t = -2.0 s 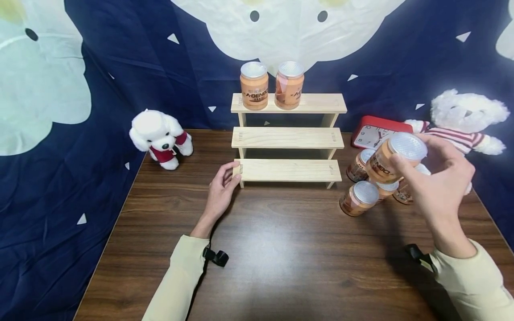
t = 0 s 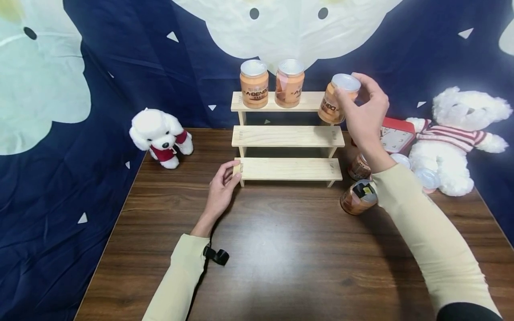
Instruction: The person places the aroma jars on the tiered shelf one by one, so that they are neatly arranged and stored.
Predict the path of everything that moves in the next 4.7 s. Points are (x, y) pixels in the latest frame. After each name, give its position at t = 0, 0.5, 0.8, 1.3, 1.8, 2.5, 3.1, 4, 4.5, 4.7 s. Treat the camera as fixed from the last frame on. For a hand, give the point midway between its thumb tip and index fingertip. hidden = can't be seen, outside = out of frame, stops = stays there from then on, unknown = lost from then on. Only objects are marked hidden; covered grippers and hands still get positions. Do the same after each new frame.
orange aroma jar: (339, 98) (335, 92) (332, 89) (330, 87) stops
right hand: (337, 80) (334, 75) (330, 73) (328, 71) (325, 67) (327, 71) (334, 74) (352, 97) (360, 124) (361, 135)

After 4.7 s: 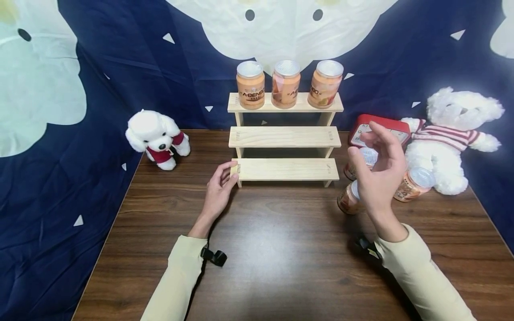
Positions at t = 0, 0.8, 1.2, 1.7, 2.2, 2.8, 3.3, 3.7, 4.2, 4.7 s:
right hand: (356, 135) (365, 165) (377, 176) (395, 183) (420, 178) (423, 181) (418, 180) (417, 178) (417, 179) (428, 178)

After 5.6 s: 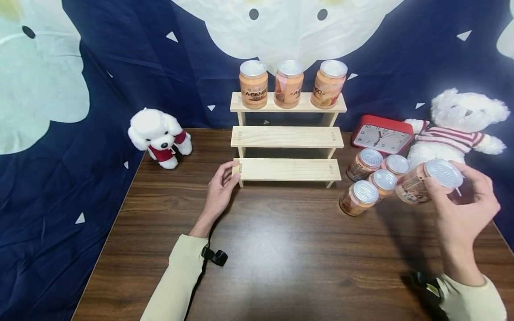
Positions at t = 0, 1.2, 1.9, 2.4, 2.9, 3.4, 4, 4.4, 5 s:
pinkish patterned aroma jar: (429, 181) (349, 168) (319, 151) (296, 143) (282, 134) (271, 130) (259, 124) (257, 123) (255, 122)
right hand: (433, 173) (347, 157) (312, 138) (289, 129) (273, 120) (261, 116) (250, 113) (246, 111) (245, 110)

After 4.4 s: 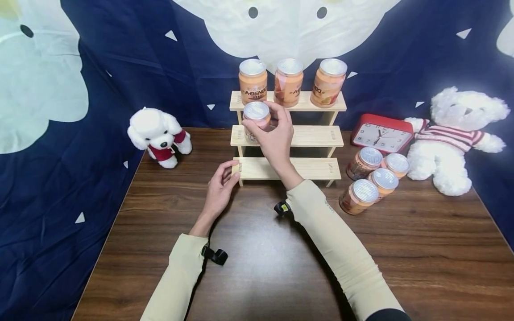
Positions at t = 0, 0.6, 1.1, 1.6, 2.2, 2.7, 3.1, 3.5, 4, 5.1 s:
right hand: (246, 110) (245, 109) (252, 110) (263, 118) (293, 127) (335, 140) (357, 154) (368, 166) (389, 176) (402, 162)

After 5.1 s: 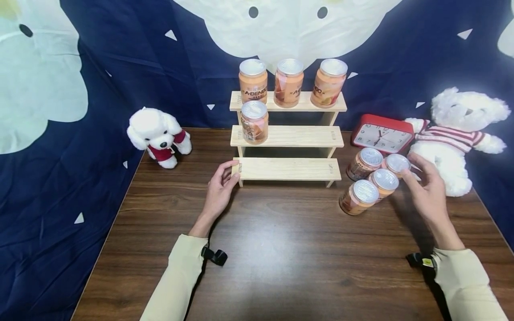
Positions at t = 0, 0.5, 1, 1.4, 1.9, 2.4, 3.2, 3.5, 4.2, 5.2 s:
orange aroma jar: (394, 167) (395, 167) (395, 167) (399, 172) (405, 181) (406, 188) (407, 190) (418, 188) (441, 180) (383, 174)
right hand: (403, 162) (401, 162) (398, 163) (403, 167) (410, 176) (416, 178) (410, 183) (422, 179) (451, 168) (388, 157)

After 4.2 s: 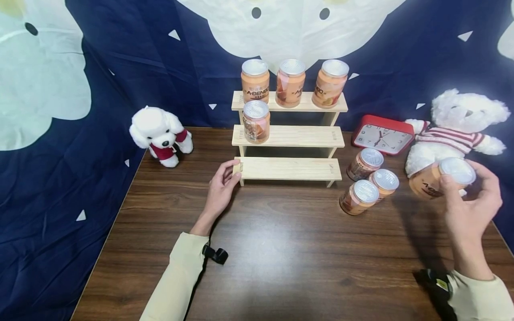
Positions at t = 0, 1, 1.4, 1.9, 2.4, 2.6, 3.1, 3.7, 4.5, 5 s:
orange aroma jar: (442, 178) (385, 170) (359, 163) (332, 154) (320, 144) (316, 138) (306, 135) (299, 129) (292, 122) (292, 122)
right hand: (450, 168) (389, 157) (357, 151) (329, 143) (315, 132) (311, 126) (299, 120) (292, 114) (286, 107) (288, 108)

